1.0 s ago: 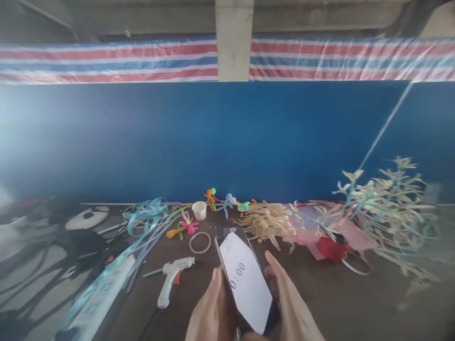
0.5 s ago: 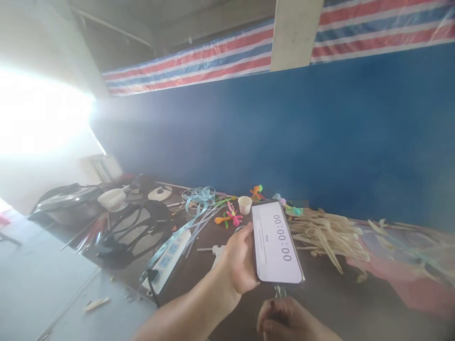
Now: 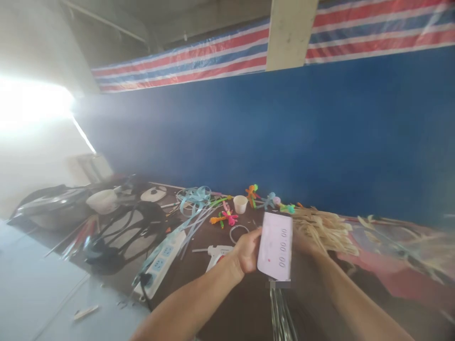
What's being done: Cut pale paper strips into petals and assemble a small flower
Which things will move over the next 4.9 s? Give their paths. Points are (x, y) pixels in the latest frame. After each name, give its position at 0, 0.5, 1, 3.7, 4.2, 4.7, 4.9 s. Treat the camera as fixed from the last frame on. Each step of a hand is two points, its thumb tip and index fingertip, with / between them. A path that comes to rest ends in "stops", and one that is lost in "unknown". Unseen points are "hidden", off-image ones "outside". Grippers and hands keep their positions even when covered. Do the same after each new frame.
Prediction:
smartphone: (276, 246) (267, 205) (270, 200) (282, 195) (288, 193) stops
left hand: (263, 227)/(280, 234) (261, 198)/(268, 197) (265, 193)/(271, 191) (280, 188)/(282, 190) (285, 187)/(287, 185) (281, 190)/(282, 189) (283, 196)/(283, 190)
right hand: (277, 233)/(277, 234) (288, 210)/(280, 209) (288, 213)/(281, 210) (291, 204)/(286, 201) unknown

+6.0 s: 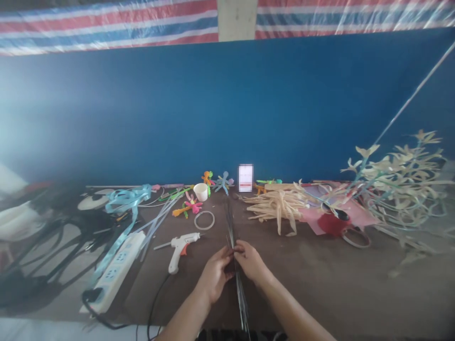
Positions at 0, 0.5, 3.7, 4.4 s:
bundle of thin floral wires: (236, 265) (246, 266) (265, 240) (265, 240)
light blue ribbon bundle: (128, 201) (128, 201) (296, 264) (370, 256)
left hand: (230, 257)/(231, 246) (222, 265)/(220, 248) (245, 275)/(251, 269) (277, 263)/(283, 257)
right hand: (238, 253)/(236, 242) (233, 255)/(239, 244) (357, 254)/(335, 244) (386, 243)/(382, 246)

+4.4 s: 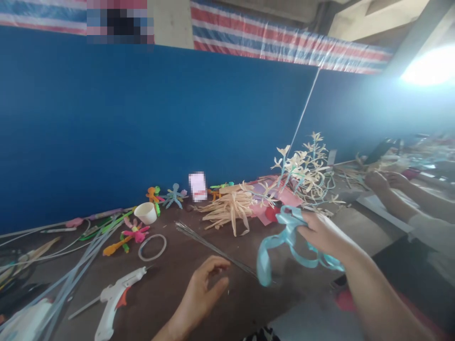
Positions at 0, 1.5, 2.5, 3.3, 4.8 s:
pale paper strip: hidden (238, 212) (190, 273) (188, 280) (188, 285)
left hand: (227, 279)/(232, 269) (202, 286)/(208, 284) (193, 272)/(194, 271) (184, 277)/(188, 277) (175, 264)/(171, 258)
right hand: (304, 226)/(303, 229) (239, 217)/(239, 226) (196, 280)/(204, 285) (188, 296)/(190, 303) (199, 305)/(200, 304)

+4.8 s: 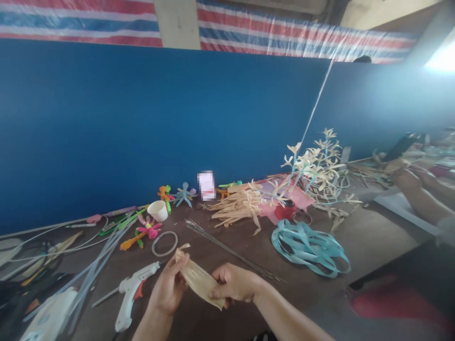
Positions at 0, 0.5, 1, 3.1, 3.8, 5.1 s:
pale paper strip: (200, 279) (196, 278) (204, 275) (220, 261) (206, 250) (193, 259)
white and green marker pen: hidden hidden hidden hidden (193, 271) (233, 256)
left hand: (188, 259)/(184, 253) (175, 250)/(166, 255) (200, 266)/(203, 265) (98, 220)/(101, 222) (184, 251)/(186, 249) (201, 287)/(198, 272)
right hand: (212, 299)/(212, 298) (216, 300)/(219, 297) (210, 286)/(211, 293) (224, 277)/(224, 284) (225, 262)/(223, 262) (234, 266)/(229, 258)

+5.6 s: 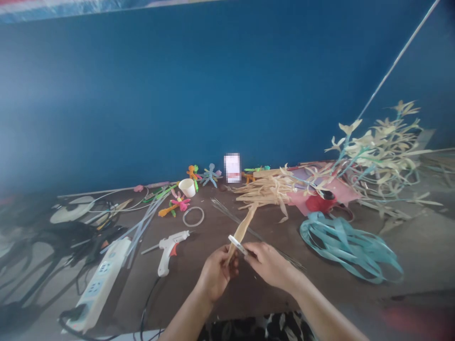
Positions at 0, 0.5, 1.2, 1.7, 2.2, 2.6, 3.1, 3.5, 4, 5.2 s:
pale paper strip: (241, 232) (240, 233) (243, 240) (237, 255) (234, 249) (236, 250) (227, 244) (236, 241) (237, 264) (239, 270)
white and green marker pen: (242, 249) (244, 258) (240, 257) (239, 245) (243, 230) (252, 217) (283, 235) (288, 230) stops
left hand: (231, 257)/(236, 252) (237, 252)/(236, 253) (237, 255)/(238, 263) (236, 256)/(236, 267) (232, 258)/(233, 270) (230, 265)/(231, 276) (220, 262)/(225, 271) (228, 257)/(232, 264) (232, 262)/(231, 272) (235, 243)/(236, 246)
right hand: (249, 256)/(242, 258) (246, 262)/(239, 247) (239, 258)/(234, 259) (249, 249)/(237, 237) (250, 233)/(241, 231) (258, 218)/(252, 209) (289, 237)/(286, 234) (262, 230)/(263, 223) (235, 251)/(235, 248) (242, 239)/(243, 248)

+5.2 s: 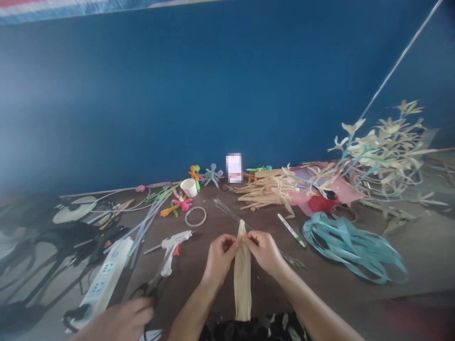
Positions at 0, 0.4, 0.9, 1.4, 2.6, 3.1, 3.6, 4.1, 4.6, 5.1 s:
bundle of thin floral wires: (233, 216) (233, 216) (233, 216) (255, 230) (239, 245) (207, 258) (197, 250) stops
pale paper strip: (242, 270) (243, 256) (202, 264) (204, 268) (199, 254) (205, 238) (214, 254) (229, 240) (226, 231) (229, 235)
black-handled scissors: (149, 287) (149, 287) (149, 287) (149, 287) (149, 287) (149, 287) (149, 287) (238, 248) (260, 242) (269, 249)
left hand: (239, 242)/(239, 246) (233, 233)/(235, 234) (206, 248)/(207, 256) (199, 269)/(200, 276) (203, 241)/(205, 244) (208, 225)/(209, 227) (217, 242)/(218, 248) (229, 226)/(231, 232) (225, 222)/(227, 224) (228, 225)/(227, 227)
right hand: (246, 238)/(247, 247) (243, 247)/(245, 258) (258, 236)/(257, 230) (268, 235)/(266, 234) (243, 244)/(240, 243) (219, 237)/(221, 234) (252, 221)/(253, 221) (235, 243)/(228, 253) (266, 248)/(268, 250) (280, 251)/(277, 246)

